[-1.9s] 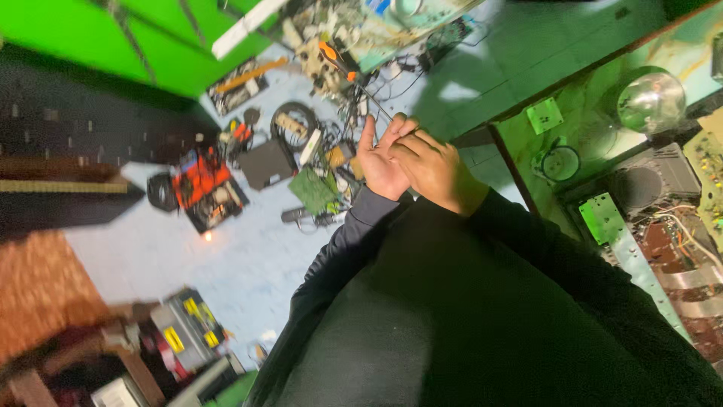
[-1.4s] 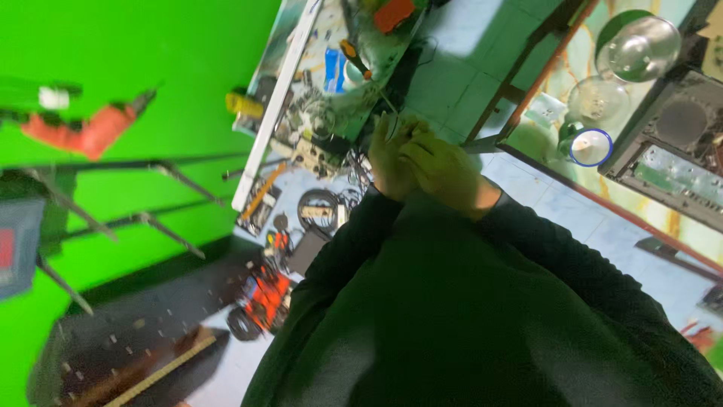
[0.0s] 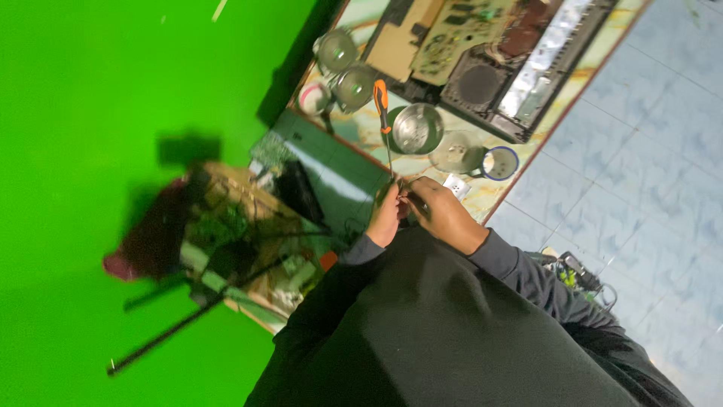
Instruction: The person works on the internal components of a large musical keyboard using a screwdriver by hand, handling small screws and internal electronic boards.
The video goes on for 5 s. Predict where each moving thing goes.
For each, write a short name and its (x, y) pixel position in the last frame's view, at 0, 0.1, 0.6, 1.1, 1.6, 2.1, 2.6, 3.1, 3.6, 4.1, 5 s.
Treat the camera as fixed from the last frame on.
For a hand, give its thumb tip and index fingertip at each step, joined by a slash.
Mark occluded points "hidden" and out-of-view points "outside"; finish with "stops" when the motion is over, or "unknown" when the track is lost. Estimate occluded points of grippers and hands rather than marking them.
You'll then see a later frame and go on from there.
orange and black screwdriver: (385, 129) (411, 113) (507, 58) (539, 51) (543, 39) (552, 25) (564, 21) (594, 40) (613, 57) (640, 116) (707, 163)
left hand: (395, 179)/(403, 191) (413, 166)/(418, 178) (495, 110)/(497, 117) (525, 89)/(520, 100) (526, 71)/(519, 83) (534, 57)/(527, 70) (536, 44)/(534, 55) (550, 55)/(544, 66) (553, 58)/(542, 75) (585, 86)/(576, 101) (614, 126)/(605, 142)
right hand: (408, 203)/(406, 193) (431, 177)/(430, 168) (528, 102)/(530, 95) (553, 87)/(550, 80) (558, 73)/(557, 63) (563, 64)/(562, 56) (570, 49)/(571, 45) (578, 39)/(574, 42) (587, 45)/(583, 48) (601, 94)/(599, 93) (642, 125)/(641, 123)

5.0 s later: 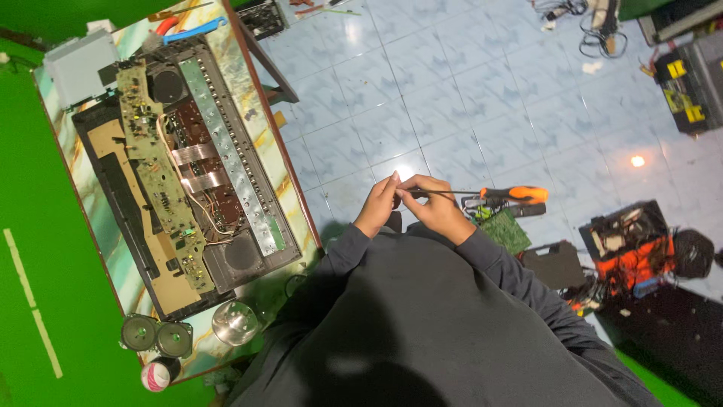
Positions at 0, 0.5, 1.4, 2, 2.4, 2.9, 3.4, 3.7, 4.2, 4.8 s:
orange and black screwdriver: (482, 193) (512, 153) outside outside outside outside outside outside outside outside
left hand: (394, 174)/(399, 192) (408, 144)/(411, 158) outside outside outside outside outside outside outside outside
right hand: (400, 193)/(399, 188) (425, 154)/(426, 150) outside outside outside outside outside outside outside outside

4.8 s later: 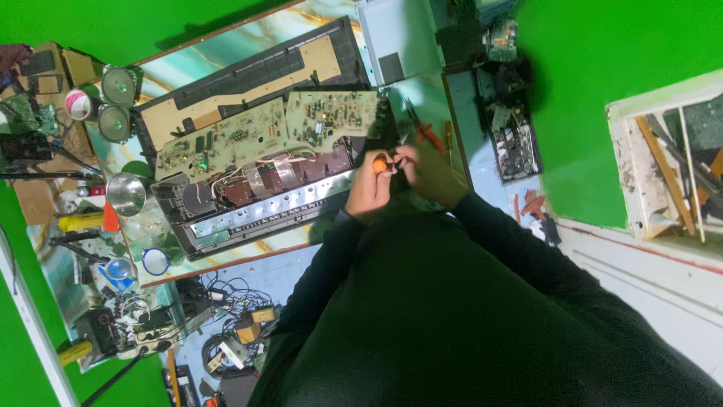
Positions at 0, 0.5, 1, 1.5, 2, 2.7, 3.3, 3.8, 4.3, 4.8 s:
orange and black screwdriver: (384, 165) (392, 169) (394, 170) (395, 165) (386, 186) (349, 170) (349, 173) (340, 159) (356, 154) (389, 156)
left hand: (387, 167)/(387, 157) (395, 174)/(399, 162) (398, 175)/(397, 162) (404, 170)/(396, 153) (401, 178)/(401, 176) (346, 159)/(366, 156) (353, 159)/(376, 157) (352, 165)/(367, 174) (367, 166)/(381, 174) (382, 176)/(393, 176)
right hand: (402, 162)/(395, 155) (384, 177)/(384, 159) (389, 175)/(384, 159) (402, 168)/(391, 160) (397, 169)/(382, 151) (394, 160)/(390, 155) (401, 149)/(398, 151) (404, 169)/(402, 158) (407, 169)/(403, 160) (403, 179)/(400, 170)

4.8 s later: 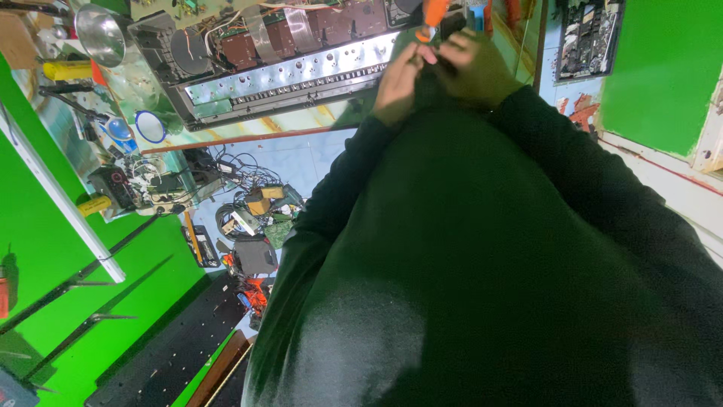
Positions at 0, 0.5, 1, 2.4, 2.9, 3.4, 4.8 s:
orange and black screwdriver: (427, 32) (485, 74) (517, 71) (470, 45) (448, 32) (450, 42) (455, 42)
left hand: (414, 62)/(428, 61) (460, 77)/(464, 80) (417, 46)/(420, 28) (471, 61)/(472, 27) (450, 39)/(452, 22) (444, 52)/(448, 35) (458, 48)/(457, 27)
right hand: (439, 67)/(437, 54) (441, 68)/(440, 62) (449, 45)/(450, 43) (443, 36)/(439, 30) (485, 22)/(475, 0) (440, 51)/(443, 22) (457, 43)/(450, 19)

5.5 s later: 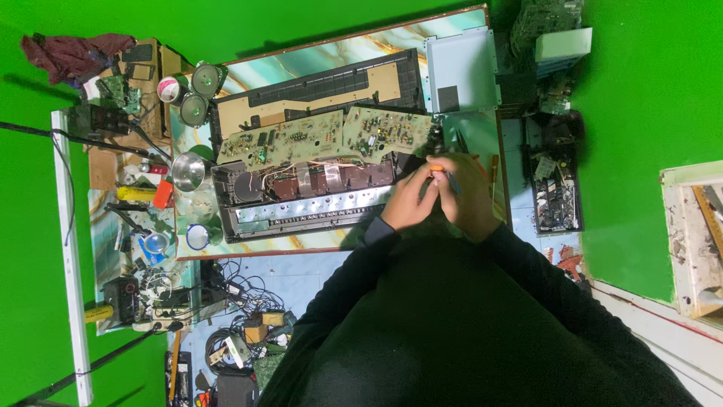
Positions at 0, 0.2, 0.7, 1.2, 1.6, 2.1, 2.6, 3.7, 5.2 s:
orange and black screwdriver: (435, 170) (438, 178) (434, 173) (437, 174) (441, 175) (437, 174) (442, 173) (448, 173) (460, 175)
left hand: (435, 182)/(435, 168) (435, 184)/(432, 170) (435, 184)/(437, 168) (436, 184)/(435, 173) (437, 183)/(435, 170) (439, 184)/(437, 168) (439, 183)/(436, 169) (439, 184)/(443, 172) (416, 193)/(419, 180)
right hand: (435, 176)/(433, 157) (432, 181)/(433, 163) (434, 176)/(431, 161) (434, 178)/(432, 163) (436, 179)/(438, 156) (438, 177)/(432, 160) (438, 178)/(438, 155) (443, 170)/(446, 139) (433, 185)/(432, 181)

